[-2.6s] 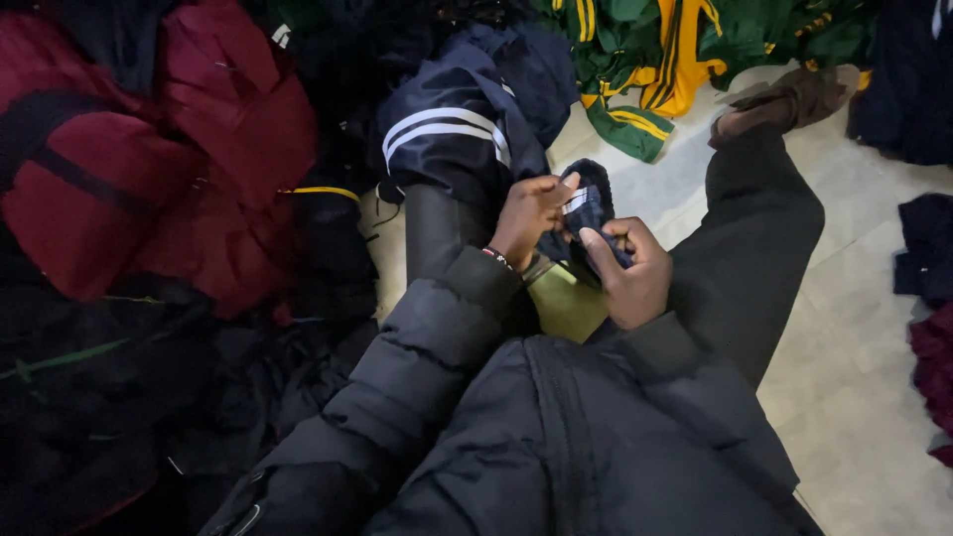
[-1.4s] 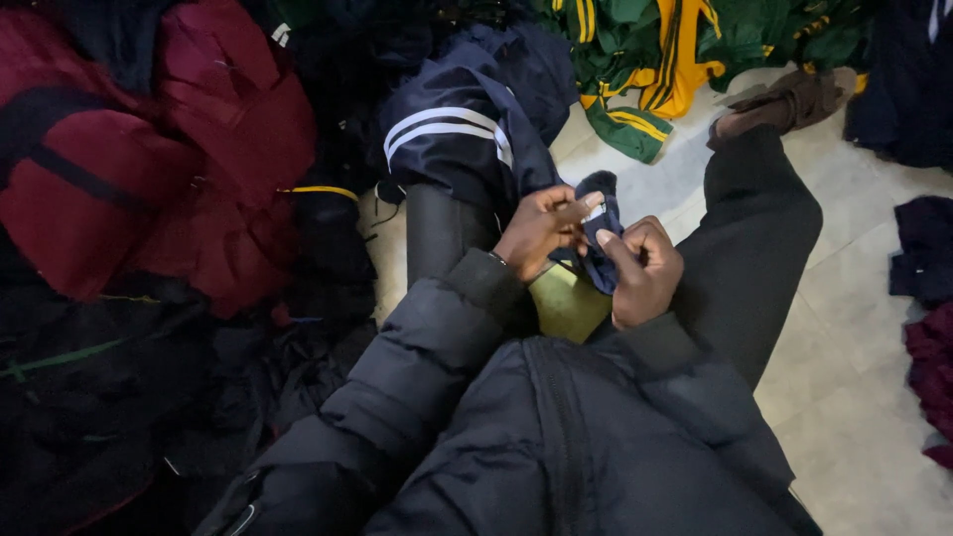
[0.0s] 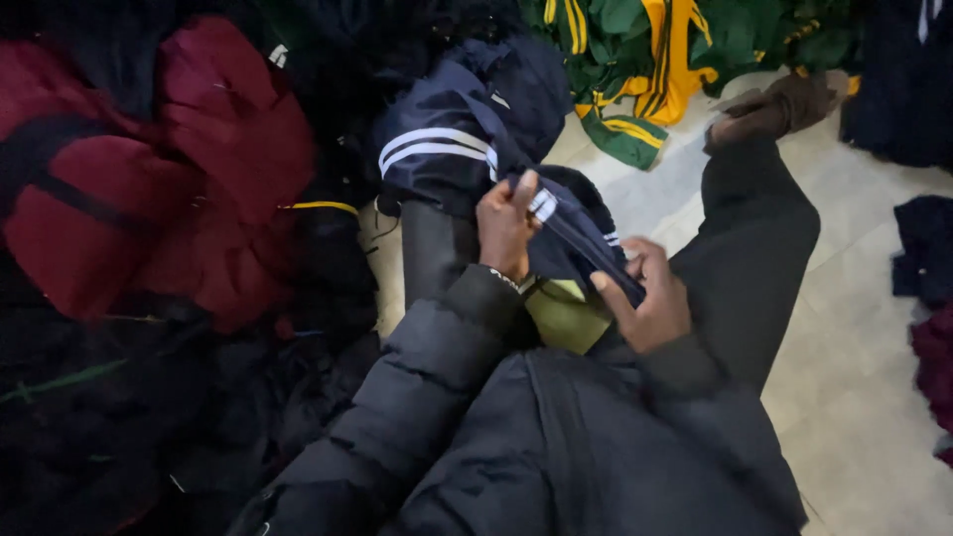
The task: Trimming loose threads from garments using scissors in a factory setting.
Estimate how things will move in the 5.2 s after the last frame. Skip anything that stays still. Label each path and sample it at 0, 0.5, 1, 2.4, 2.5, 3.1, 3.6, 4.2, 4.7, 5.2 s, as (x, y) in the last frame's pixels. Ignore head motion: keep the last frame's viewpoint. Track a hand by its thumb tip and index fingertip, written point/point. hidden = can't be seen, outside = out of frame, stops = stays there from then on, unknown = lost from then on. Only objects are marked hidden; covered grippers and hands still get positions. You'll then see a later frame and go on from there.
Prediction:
navy garment with white stripes: (494, 156) (487, 150) (499, 151) (502, 154) (503, 153) (506, 156) (510, 158) stops
left hand: (529, 169)/(531, 186) (582, 202)/(567, 227) (596, 210)/(584, 234) (579, 200)/(572, 216) (543, 178)/(537, 198) (582, 185)/(578, 206) (604, 207)/(585, 237) (587, 200)/(569, 231) stops
right hand: (592, 272)/(627, 237) (569, 255)/(583, 242) (621, 236)/(630, 264) (598, 247)/(613, 266) (571, 276)/(603, 244) (594, 240)/(602, 233) (624, 238)/(629, 265) (590, 249)/(604, 233) (602, 254)/(619, 285) (598, 255)/(629, 304)

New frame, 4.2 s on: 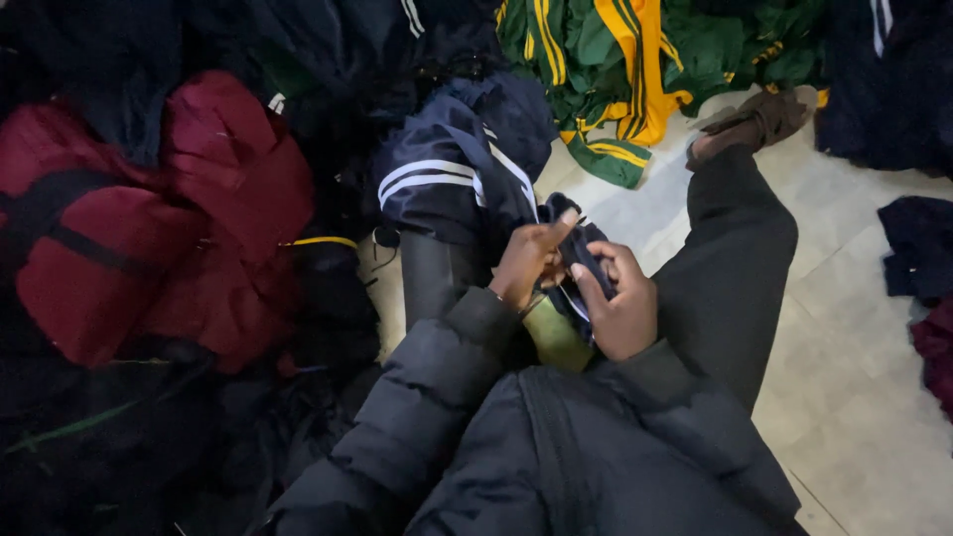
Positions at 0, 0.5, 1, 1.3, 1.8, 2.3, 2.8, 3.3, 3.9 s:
left hand: (571, 220)/(557, 251) (576, 220)/(563, 248) (570, 223)/(561, 246) (582, 239)/(573, 251) (569, 218)/(571, 230) (586, 239)/(587, 252) (579, 231)/(581, 255) (586, 234)/(585, 252) (568, 222)/(568, 250)
right hand: (576, 267)/(588, 251) (588, 271)/(606, 300) (583, 272)/(616, 318) (592, 262)/(619, 304) (587, 266)/(603, 291) (589, 272)/(624, 307) (587, 271)/(599, 277) (591, 277)/(609, 298) (586, 272)/(596, 281)

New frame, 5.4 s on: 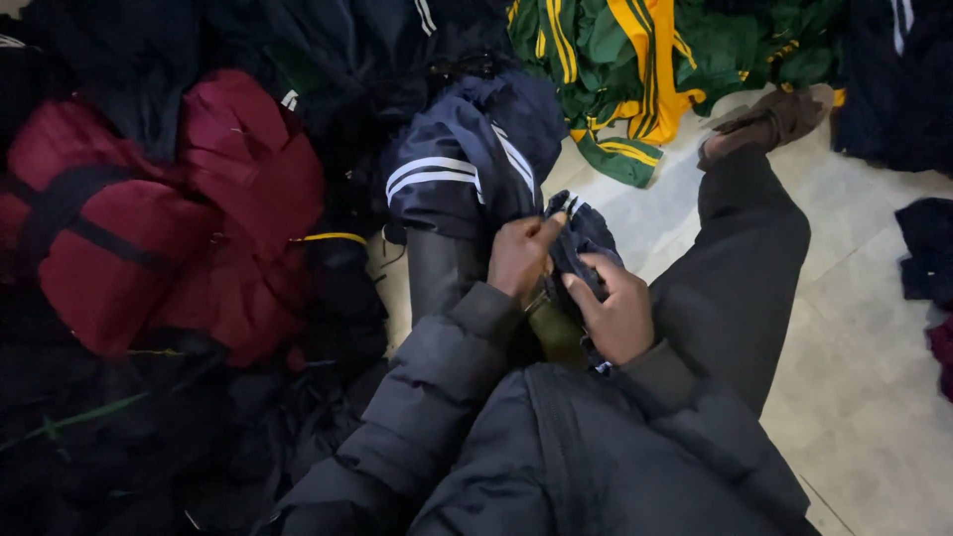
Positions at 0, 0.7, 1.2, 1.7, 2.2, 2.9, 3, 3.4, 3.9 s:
left hand: (560, 222)/(549, 257) (571, 244)/(568, 233) (533, 181)/(551, 216) (576, 222)/(573, 247) (578, 218)/(573, 251) (591, 232)/(585, 256) (583, 222)/(579, 252) (594, 225)/(585, 258) (592, 229)/(596, 260)
right hand: (569, 278)/(573, 260) (572, 323)/(569, 313) (606, 278)/(613, 284) (621, 266)/(632, 309) (607, 265)/(630, 311) (599, 260)/(607, 272) (595, 263)/(607, 278) (611, 262)/(619, 286) (618, 252)/(610, 263)

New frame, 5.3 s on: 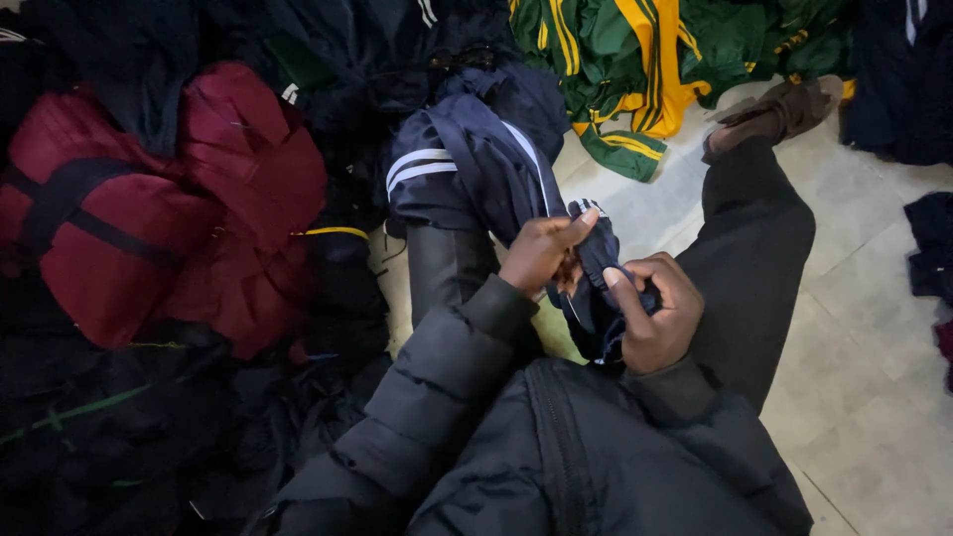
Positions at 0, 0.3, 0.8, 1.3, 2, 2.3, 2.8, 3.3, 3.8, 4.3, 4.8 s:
left hand: (591, 216)/(573, 256) (575, 206)/(576, 245) (583, 211)/(581, 249) (591, 217)/(593, 253) (598, 229)/(606, 242) (524, 189)/(531, 212) (497, 179)/(512, 196) (565, 213)/(568, 237) (544, 188)/(550, 204) (585, 208)/(575, 220) (595, 214)/(596, 244)
right hand: (609, 265)/(617, 280) (613, 261)/(614, 271) (614, 261)/(620, 278) (626, 259)/(632, 286) (623, 252)/(623, 281) (569, 285)/(608, 236) (595, 306)/(592, 249) (578, 270)/(592, 257) (584, 273)/(596, 263) (609, 256)/(612, 258) (618, 260)/(641, 297)

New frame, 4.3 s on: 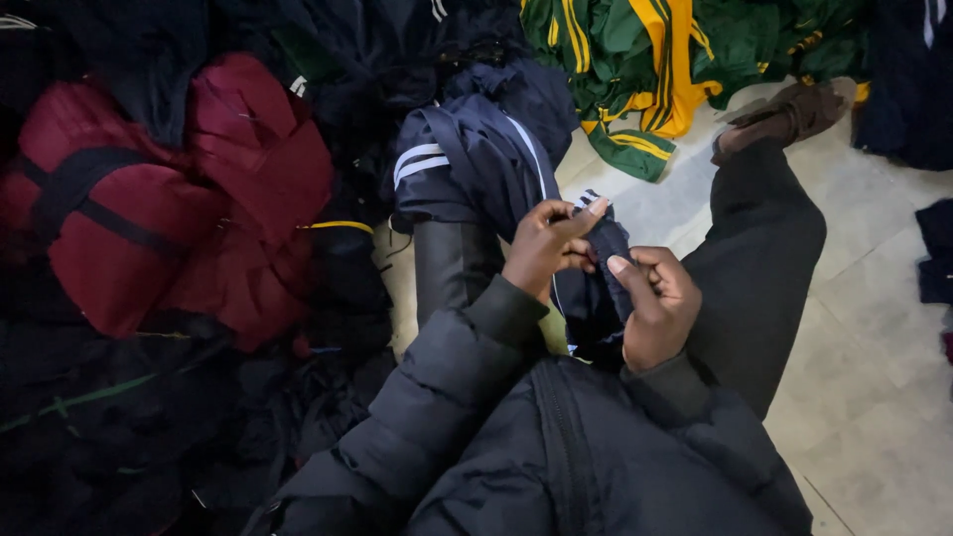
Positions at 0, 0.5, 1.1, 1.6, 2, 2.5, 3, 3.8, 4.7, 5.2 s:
left hand: (592, 206)/(581, 218) (602, 212)/(603, 242) (583, 209)/(593, 240) (602, 224)/(615, 239) (593, 215)/(599, 239) (594, 200)/(599, 228) (605, 211)/(597, 247) (608, 211)/(603, 250) (591, 212)/(593, 243) (596, 210)/(595, 247)
right hand: (616, 255)/(619, 256) (625, 258)/(648, 295) (610, 275)/(650, 309) (627, 265)/(659, 261) (602, 256)/(618, 248) (614, 258)/(628, 257) (622, 254)/(635, 259) (629, 255)/(640, 267) (615, 247)/(613, 256) (630, 252)/(632, 267)

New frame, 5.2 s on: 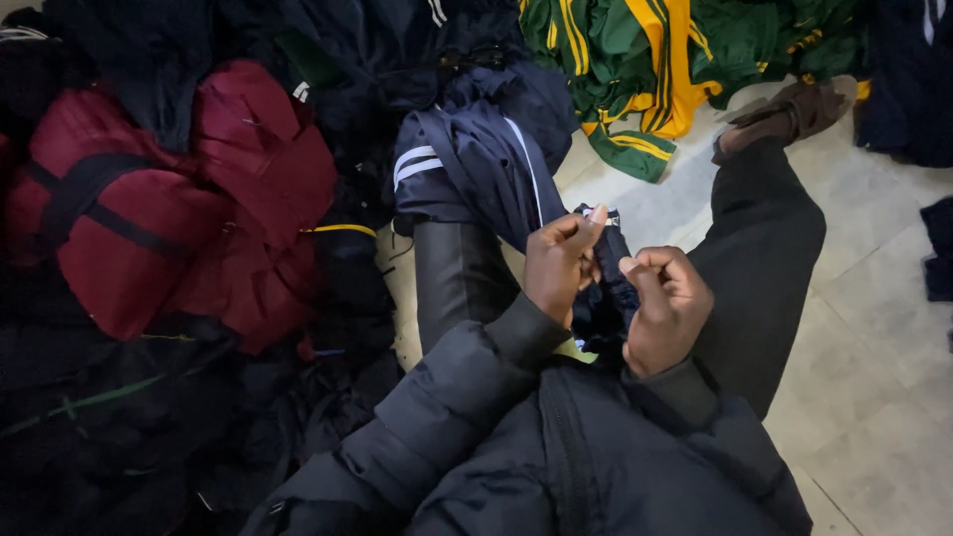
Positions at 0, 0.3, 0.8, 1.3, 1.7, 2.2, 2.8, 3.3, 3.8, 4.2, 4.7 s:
left hand: (595, 211)/(594, 248) (599, 218)/(595, 259) (572, 211)/(587, 248) (596, 225)/(591, 264) (583, 215)/(589, 249) (576, 210)/(583, 244) (600, 220)/(598, 230) (542, 183)/(548, 194) (469, 155)/(484, 166) (464, 144)/(477, 144) (513, 169)/(521, 175)
right hand: (629, 253)/(631, 268) (631, 253)/(633, 269) (623, 259)/(628, 278) (627, 257)/(633, 271) (620, 259)/(626, 277) (615, 253)/(611, 269) (612, 245)/(614, 267) (580, 264)/(588, 258) (648, 300)/(631, 273) (681, 287)/(654, 233) (576, 310)/(587, 224)

